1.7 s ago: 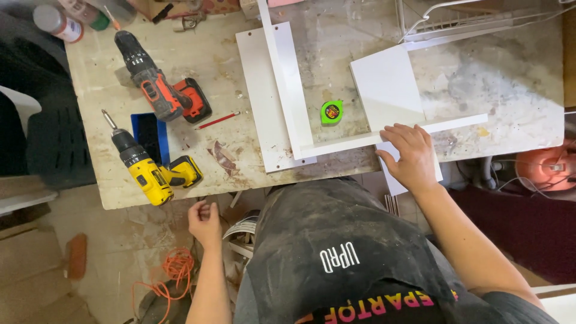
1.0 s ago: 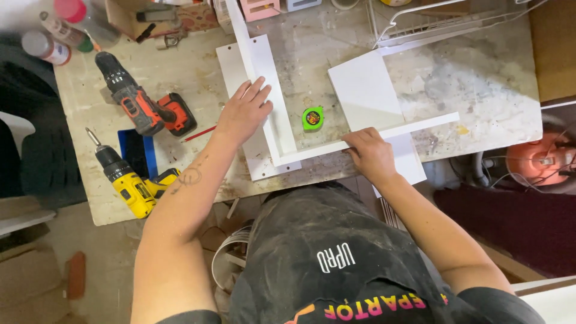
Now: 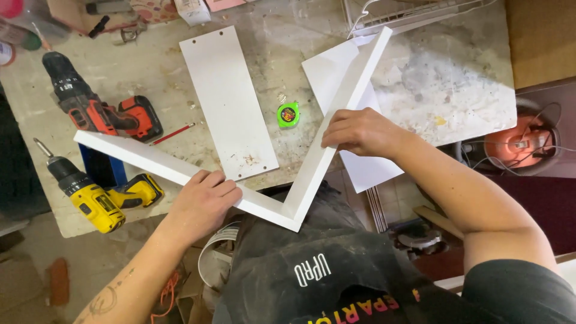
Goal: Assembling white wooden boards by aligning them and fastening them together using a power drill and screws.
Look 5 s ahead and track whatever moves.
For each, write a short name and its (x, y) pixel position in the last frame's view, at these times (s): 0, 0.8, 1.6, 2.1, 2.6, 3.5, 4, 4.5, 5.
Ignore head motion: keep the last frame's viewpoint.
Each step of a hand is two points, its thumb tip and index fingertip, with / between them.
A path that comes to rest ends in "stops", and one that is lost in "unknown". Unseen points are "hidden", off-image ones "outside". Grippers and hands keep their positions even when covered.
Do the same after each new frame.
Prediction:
L-shaped white board assembly: (313, 176) (330, 126) (348, 111) (350, 107) (343, 111) (344, 83) (363, 90) (366, 91) (365, 101)
plain white rectangular board: (364, 108) (364, 108) (374, 139) (474, 190) hidden hidden (176, 144) (199, 130) (200, 134)
left hand: (230, 197)/(231, 200) (282, 173)/(272, 176) (311, 159)/(301, 157) (309, 153)/(306, 159) (335, 177)/(330, 151) unknown
right hand: (333, 149)/(325, 146) (346, 84)/(340, 63) (413, 184)/(417, 178) (547, 256)/(546, 272) unknown

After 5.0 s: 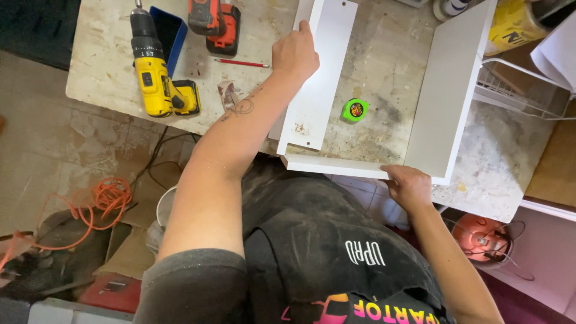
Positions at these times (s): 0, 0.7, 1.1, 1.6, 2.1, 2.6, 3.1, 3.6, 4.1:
L-shaped white board assembly: (436, 135) (434, 133) (433, 131) (427, 123) (417, 111) (403, 140) (394, 139) (447, 126) (447, 126)
plain white rectangular board: (300, 76) (304, 65) (313, 57) (310, 58) (299, 62) (294, 62) (281, 65) (297, 48) (287, 44)
left hand: (308, 52)/(304, 34) (311, 46)/(306, 14) (320, 109)/(301, 88) (279, 153)/(283, 140) (288, 145)/(281, 127) (286, 144)/(278, 132) (292, 137)/(265, 113) (292, 102)/(266, 92) (288, 84)/(267, 80)
right hand: (391, 175)/(382, 169) (376, 165)/(376, 162) (377, 167)/(378, 159) (341, 138)/(338, 123) (308, 85)/(300, 87) (301, 80)/(289, 94) (330, 93)/(327, 78) (472, 127)/(477, 120) (475, 113)/(479, 100)

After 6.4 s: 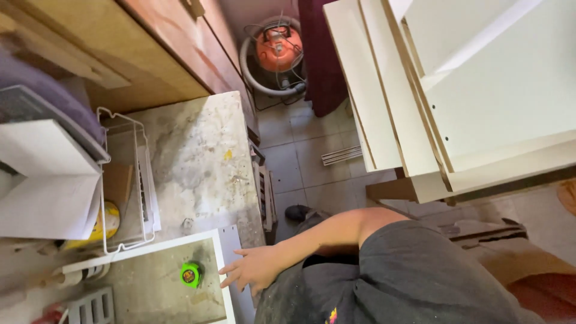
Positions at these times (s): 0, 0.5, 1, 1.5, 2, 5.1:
L-shaped white board assembly: (180, 243) (180, 242) (184, 238) (188, 245) (178, 256) hidden
right hand: (254, 294)/(246, 292) (260, 289)/(250, 285) (256, 286)/(244, 280) (245, 292)/(232, 289) (241, 297)/(234, 292) outside

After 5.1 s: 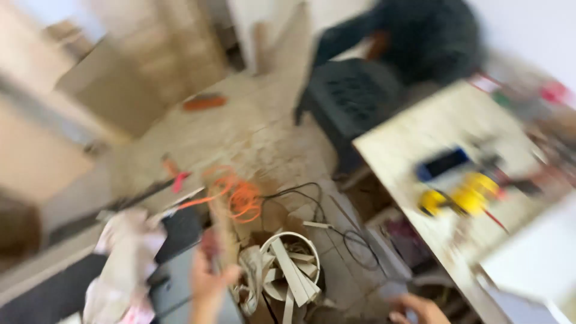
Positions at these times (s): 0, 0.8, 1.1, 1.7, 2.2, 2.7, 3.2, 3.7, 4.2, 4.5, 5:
plain white rectangular board: (540, 257) (540, 257) (540, 257) (540, 257) (540, 257) (540, 257) (532, 265) (566, 274) outside outside (571, 273)
left hand: (237, 265)/(208, 232) outside outside outside outside outside (485, 272)/(464, 252) (527, 295)/(509, 277) (547, 320)/(542, 306) outside/(514, 304) (479, 301)/(509, 302)
right hand: (393, 316)/(391, 301) outside outside outside outside outside (533, 310)/(523, 305) (548, 301)/(531, 303) (562, 314)/(562, 293) (548, 299)/(537, 297) (542, 290)/(537, 291)

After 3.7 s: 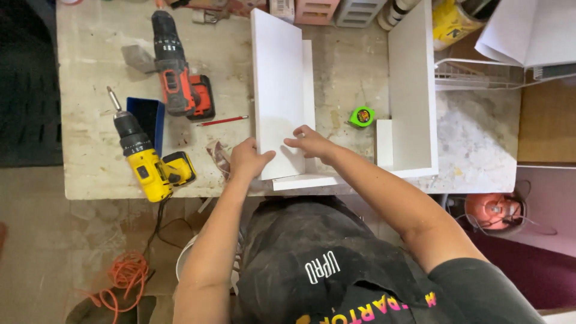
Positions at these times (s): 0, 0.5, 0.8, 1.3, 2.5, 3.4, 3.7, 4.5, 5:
L-shaped white board assembly: (414, 135) (414, 135) (403, 150) (407, 142) (413, 137) (414, 132) (414, 135) (408, 135) (408, 137)
plain white rectangular board: (278, 95) (305, 72) (297, 84) (278, 92) (275, 96) (273, 94) (277, 96) stops
left hand: (274, 153)/(261, 149) (296, 151)/(286, 146) (286, 204)/(269, 177) (267, 190)/(273, 171) (285, 176)/(282, 176) (289, 172)/(286, 170) (292, 171)/(287, 165) (284, 172)/(284, 171) (283, 173)/(287, 171)
right hand: (282, 140)/(294, 135) (302, 129)/(279, 126) (292, 126)/(287, 134) (281, 128)/(282, 131) (277, 164)/(279, 165) (282, 188)/(277, 179) (284, 192)/(276, 182) (281, 181)/(277, 185) (276, 186)/(275, 188)

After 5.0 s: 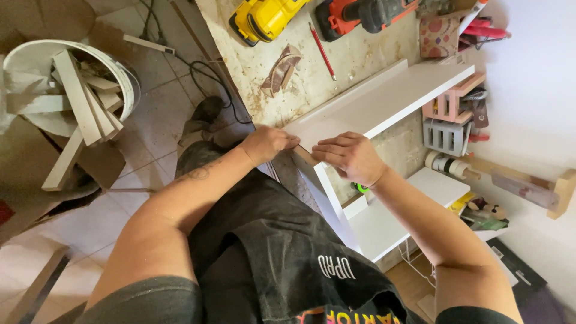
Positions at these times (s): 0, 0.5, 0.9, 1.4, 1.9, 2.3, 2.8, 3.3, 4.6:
orange and black cordless drill: (369, 13) (369, 13) (369, 13) (402, 3) (402, 88) (239, 263) (238, 211) (231, 213) (228, 215)
left hand: (293, 142)/(294, 144) (295, 144)/(296, 145) (294, 150)/(295, 142) (369, 33)/outside (398, 86)/(398, 74) (286, 209)/(280, 207) (250, 210)/(245, 207) (242, 208)/(239, 205) (241, 210)/(241, 211)
right hand: (320, 158)/(312, 156) (326, 148)/(316, 147) (324, 147)/(313, 147) (326, 151)/(321, 150) (325, 145)/(321, 147) (331, 140)/(318, 141) (341, 144)/(316, 142) (341, 140)/(316, 142) (332, 139)/(315, 143)

